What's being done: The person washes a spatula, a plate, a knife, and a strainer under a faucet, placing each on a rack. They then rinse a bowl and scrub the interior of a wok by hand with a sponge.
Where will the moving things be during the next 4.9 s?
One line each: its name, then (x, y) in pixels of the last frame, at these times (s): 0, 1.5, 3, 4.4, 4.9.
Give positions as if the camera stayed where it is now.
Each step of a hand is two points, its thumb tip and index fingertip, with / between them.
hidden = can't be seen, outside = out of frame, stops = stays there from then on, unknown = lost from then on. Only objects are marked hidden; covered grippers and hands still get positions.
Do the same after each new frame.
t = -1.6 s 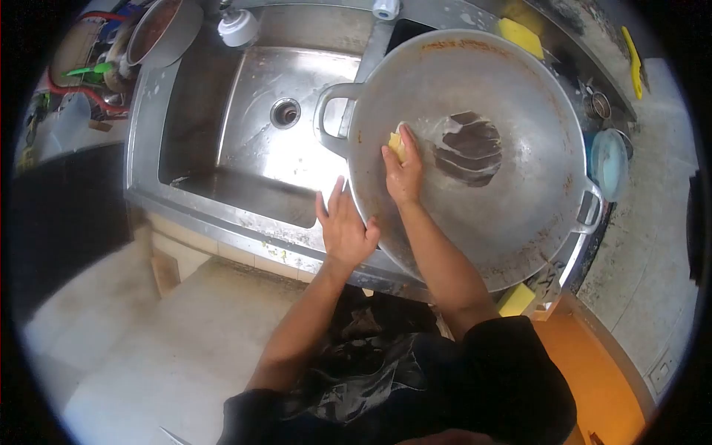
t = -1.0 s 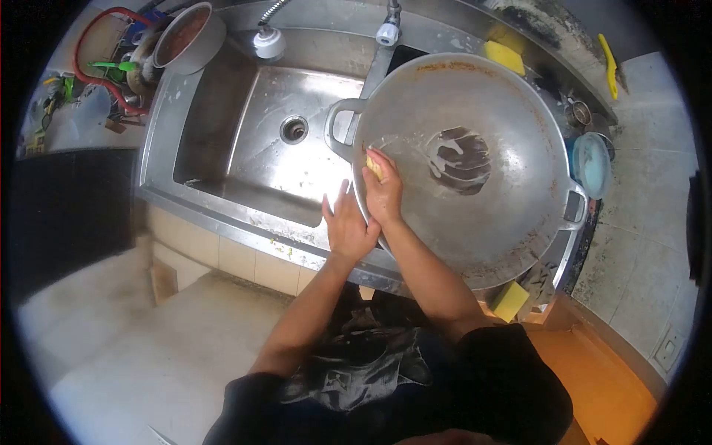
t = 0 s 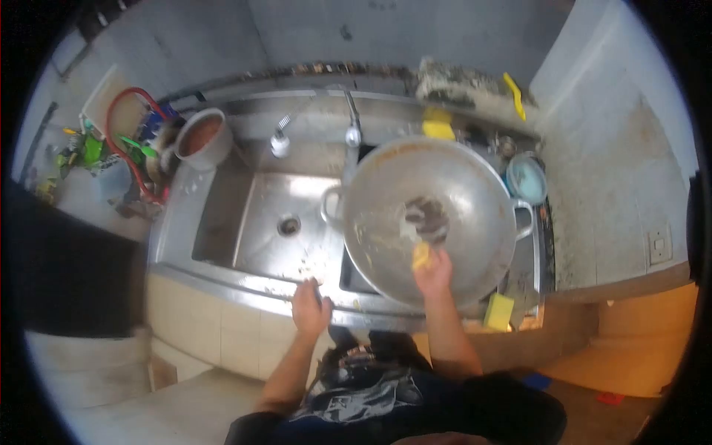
right hand: (440, 248)/(424, 241) outside/(436, 18) (411, 251)/(418, 246) (431, 216)/(448, 205) (406, 217)/(421, 207)

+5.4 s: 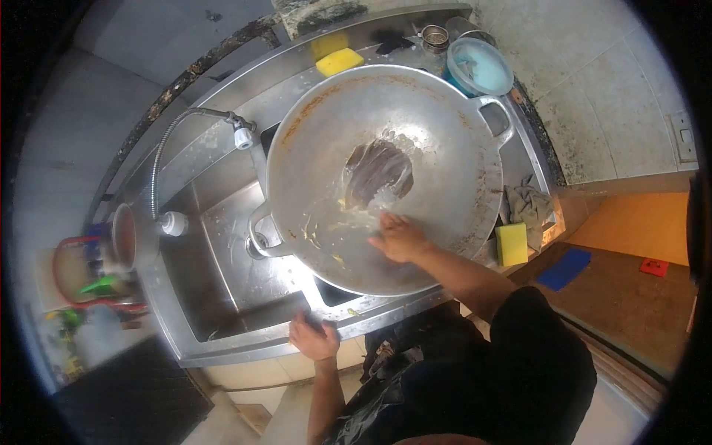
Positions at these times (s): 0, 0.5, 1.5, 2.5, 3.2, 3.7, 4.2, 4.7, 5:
left hand: (325, 322)/(301, 311) (324, 321)/(301, 309) (323, 322)/(302, 310) (326, 323)/(301, 309) (324, 319)/(300, 308) (277, 285)/(254, 280) (279, 204)/(259, 208) stops
right hand: (372, 238)/(381, 214) (382, 221)/(390, 203) (377, 212)/(379, 196) (405, 196)/(412, 141) (394, 191)/(389, 139) (388, 187)/(388, 139) (386, 185)/(391, 140) (381, 181)/(392, 139) (375, 178)/(392, 138)

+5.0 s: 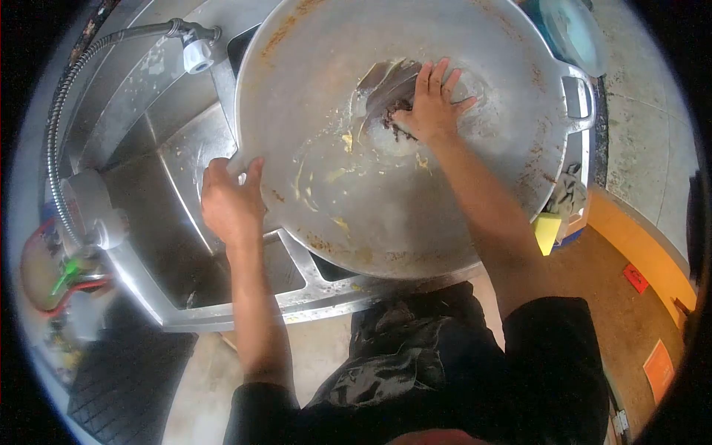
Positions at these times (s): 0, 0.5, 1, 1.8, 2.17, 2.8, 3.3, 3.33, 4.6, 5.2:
clump of brown food residue: (392, 95) (389, 93) (389, 96) (404, 95) (397, 94) (385, 91) (407, 94) (407, 94) (389, 94) (396, 94)
right hand: (397, 112)/(431, 65) (388, 98)/(426, 60) (380, 75)/(419, 37) (442, 132)/(451, 68) (420, 123)/(427, 62) (390, 78)/(401, 43) (455, 136)/(454, 78) (454, 133)/(454, 76) (389, 72)/(395, 36) (422, 98)/(429, 64)

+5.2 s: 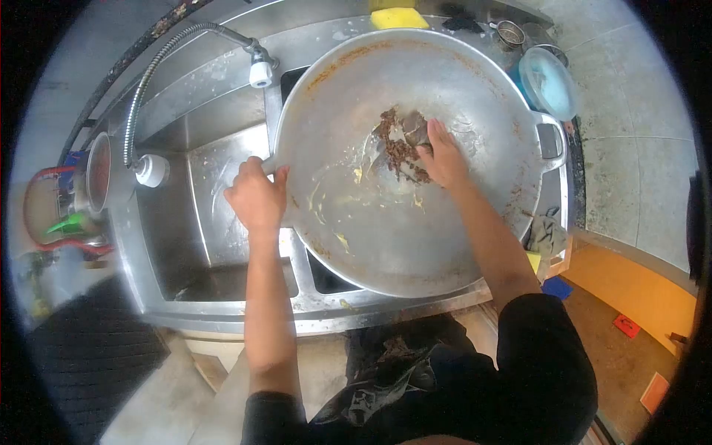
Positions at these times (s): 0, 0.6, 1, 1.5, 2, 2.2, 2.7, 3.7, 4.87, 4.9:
right hand: (422, 145)/(430, 119) (407, 160)/(416, 136) (391, 175)/(396, 152) (394, 145)/(402, 119) (380, 162)/(385, 136) (383, 169)/(384, 144) (393, 148)/(392, 133) (382, 170)/(385, 151) (368, 155)/(370, 133) (368, 156)/(370, 133)

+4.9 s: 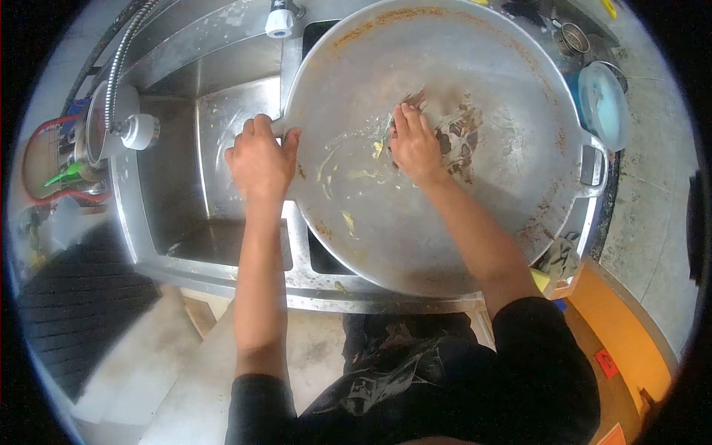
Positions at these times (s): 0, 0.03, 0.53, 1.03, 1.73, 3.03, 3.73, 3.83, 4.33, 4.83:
clump of brown food residue: (434, 136) (434, 137) (425, 137) (419, 141) (404, 171) (412, 186) (430, 185) (436, 184) (433, 198) (423, 196)
left hand: (293, 133)/(269, 128) (293, 133)/(269, 128) (292, 134)/(269, 131) (292, 133)/(267, 132) (290, 131)/(265, 131) (290, 132)/(267, 131) (303, 269)/(278, 259) (312, 271)/(286, 260) stops
right hand: (393, 130)/(400, 106) (392, 131)/(399, 106) (393, 141)/(398, 118) (392, 151)/(401, 129) (393, 182)/(397, 159) (401, 148)/(400, 130) (409, 215)/(408, 199) (422, 205)/(421, 188) (423, 162)/(432, 141) (404, 202)/(413, 174)

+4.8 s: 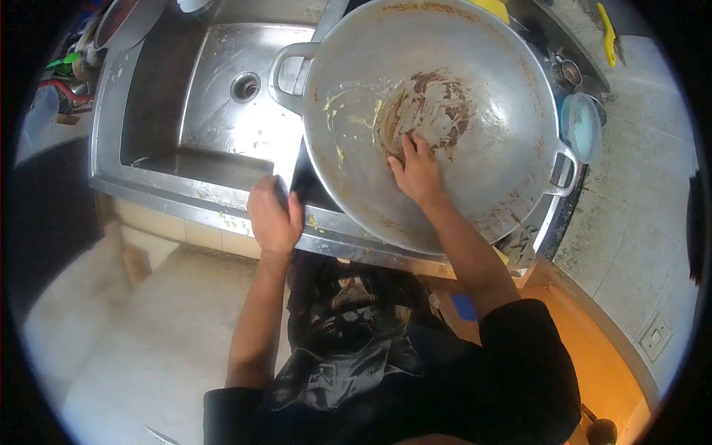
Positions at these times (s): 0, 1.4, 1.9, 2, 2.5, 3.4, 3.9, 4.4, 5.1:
clump of brown food residue: (412, 156) (391, 190) (436, 209) (442, 205) (439, 201) (460, 203) (472, 204) (430, 200) hidden
left hand: (291, 194)/(274, 176) (290, 194)/(272, 177) (290, 195)/(273, 178) (291, 195)/(273, 178) (292, 195)/(275, 181) (292, 195)/(274, 182) (292, 197)/(275, 185) (292, 203)/(275, 191) (294, 203)/(277, 191)
right hand: (393, 157)/(407, 136) (384, 195)/(383, 178) (435, 194)/(423, 194) (448, 184)/(431, 188) (429, 195)/(431, 194) (452, 239)/(448, 231) (489, 188)/(469, 184) (439, 186)/(430, 186) (476, 64)/(486, 59)

